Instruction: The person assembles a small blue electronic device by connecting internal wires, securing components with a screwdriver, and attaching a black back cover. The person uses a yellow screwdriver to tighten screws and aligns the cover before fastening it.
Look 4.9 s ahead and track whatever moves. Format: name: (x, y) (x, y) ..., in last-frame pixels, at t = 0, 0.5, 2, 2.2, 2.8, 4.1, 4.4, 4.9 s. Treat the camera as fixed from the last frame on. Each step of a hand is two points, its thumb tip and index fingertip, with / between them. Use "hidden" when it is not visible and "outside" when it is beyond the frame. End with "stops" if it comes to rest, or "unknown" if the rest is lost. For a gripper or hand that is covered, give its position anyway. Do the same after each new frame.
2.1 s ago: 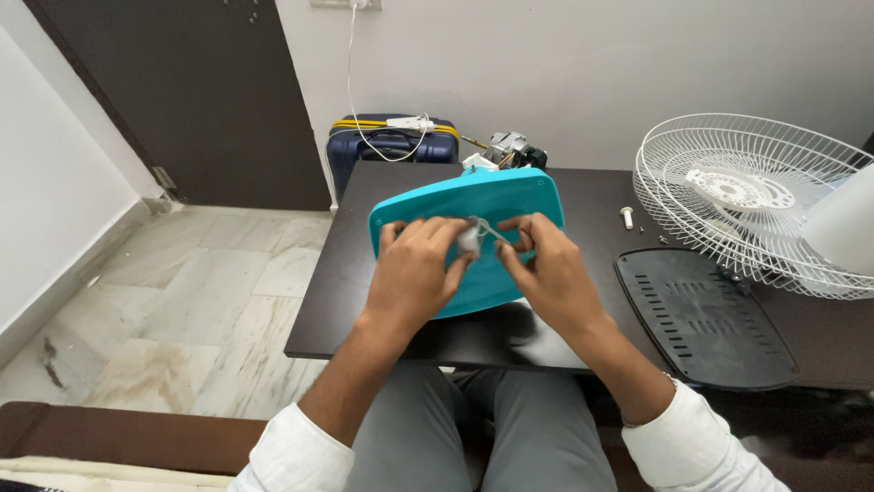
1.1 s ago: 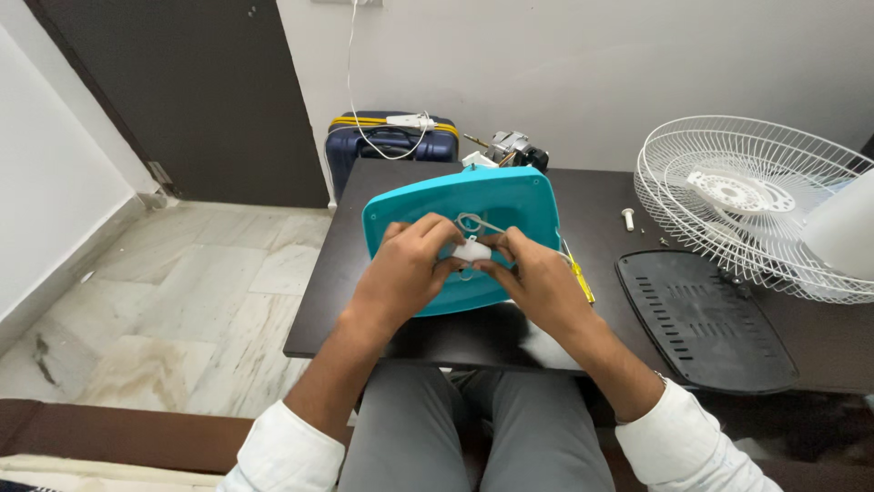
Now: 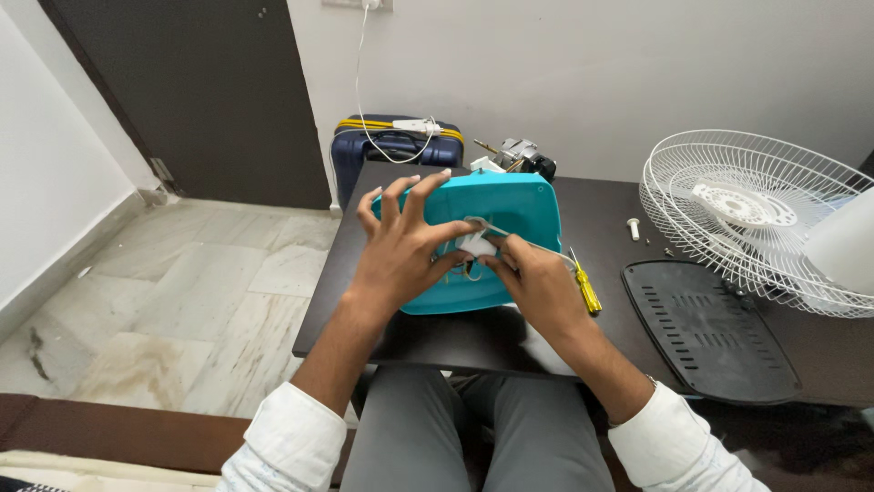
teal plastic fan base: (466, 242) (473, 243) stops
left hand: (466, 264)/(473, 236) (465, 265)/(472, 237) (471, 259)/(463, 231) (476, 258)/(461, 232) (478, 270)/(465, 252) (478, 263)/(461, 232) (480, 271)/(465, 233) (486, 257)/(468, 227)
right hand: (486, 262)/(497, 246) (511, 256)/(519, 253) (496, 256)/(500, 243) (498, 257)/(501, 246) (506, 261)/(507, 252) (504, 252)/(504, 239) stops

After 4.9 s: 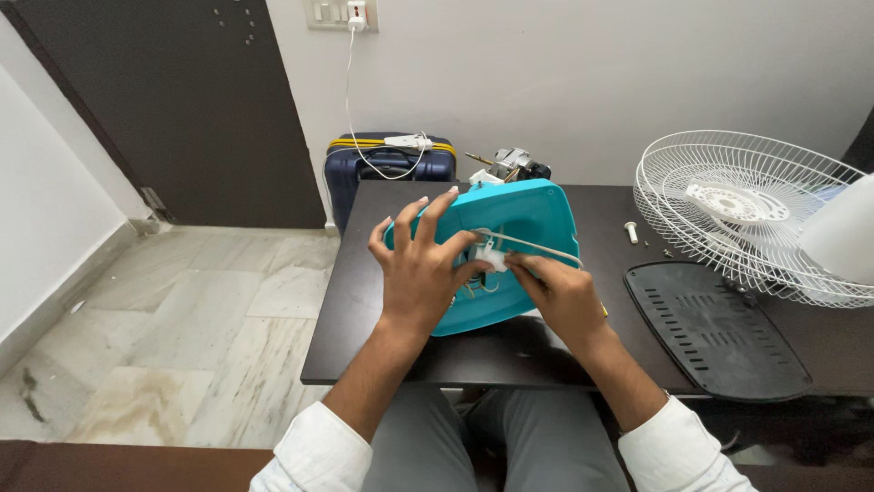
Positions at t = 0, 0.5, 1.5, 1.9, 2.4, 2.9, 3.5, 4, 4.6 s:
right hand: (512, 270)/(513, 256) (512, 267)/(511, 253) (495, 256)/(495, 246) (495, 256)/(496, 243) (491, 258)/(501, 247) (493, 260)/(498, 245) (493, 254)/(503, 237) (501, 270)/(505, 254) (499, 259)/(505, 250)

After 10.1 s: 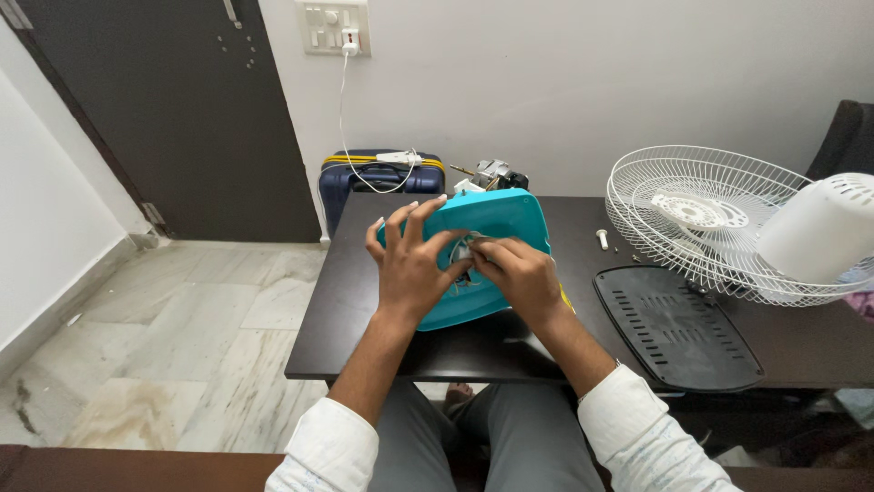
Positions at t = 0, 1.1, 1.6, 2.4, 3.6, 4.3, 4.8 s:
yellow screwdriver: (567, 301) (567, 301) (557, 292) (602, 263) (500, 280) (499, 277) (493, 273)
right hand: (474, 256)/(478, 246) (519, 260)/(532, 253) (550, 325)/(563, 302) (596, 271)/(611, 255) (486, 280)/(495, 268) (486, 280)/(493, 263) (481, 273)/(482, 257)

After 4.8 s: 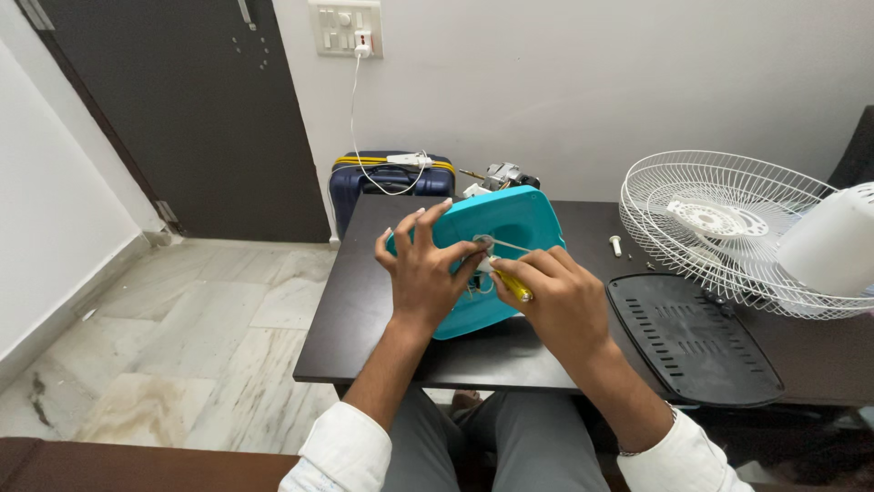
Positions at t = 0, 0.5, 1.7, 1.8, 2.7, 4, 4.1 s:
yellow screwdriver: (511, 283) (495, 275) (508, 268) (507, 268) (514, 264) (499, 282) (500, 282)
right hand: (495, 280)/(497, 264) (497, 291)/(478, 287) (510, 297)/(514, 274) (513, 296)/(506, 282) (515, 285)/(523, 271) (501, 313)/(488, 308) (501, 322)/(485, 315)

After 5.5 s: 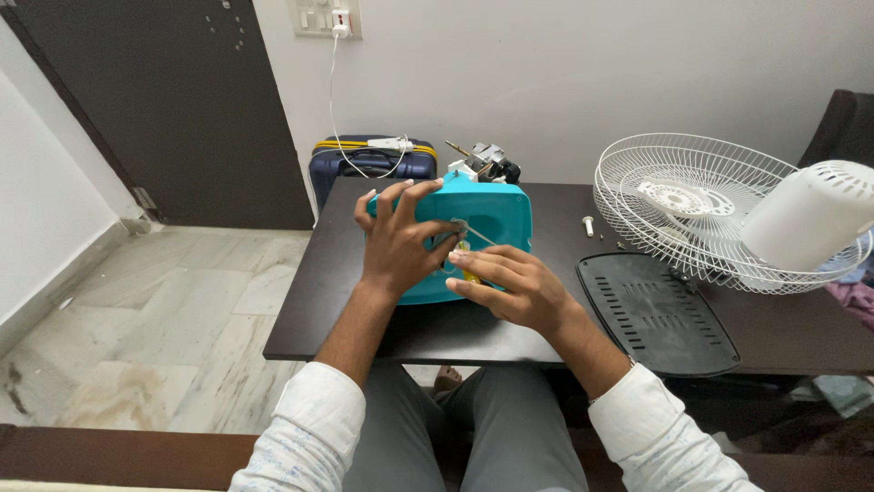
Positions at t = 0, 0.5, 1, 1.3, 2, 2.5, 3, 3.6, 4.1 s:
right hand: (463, 286)/(448, 281) (461, 286)/(452, 286) (461, 294)/(440, 298) (460, 295)/(445, 292) (464, 299)/(451, 298) (473, 286)/(465, 283) (464, 291)/(467, 282) (464, 290)/(464, 282) (468, 295)/(456, 289)

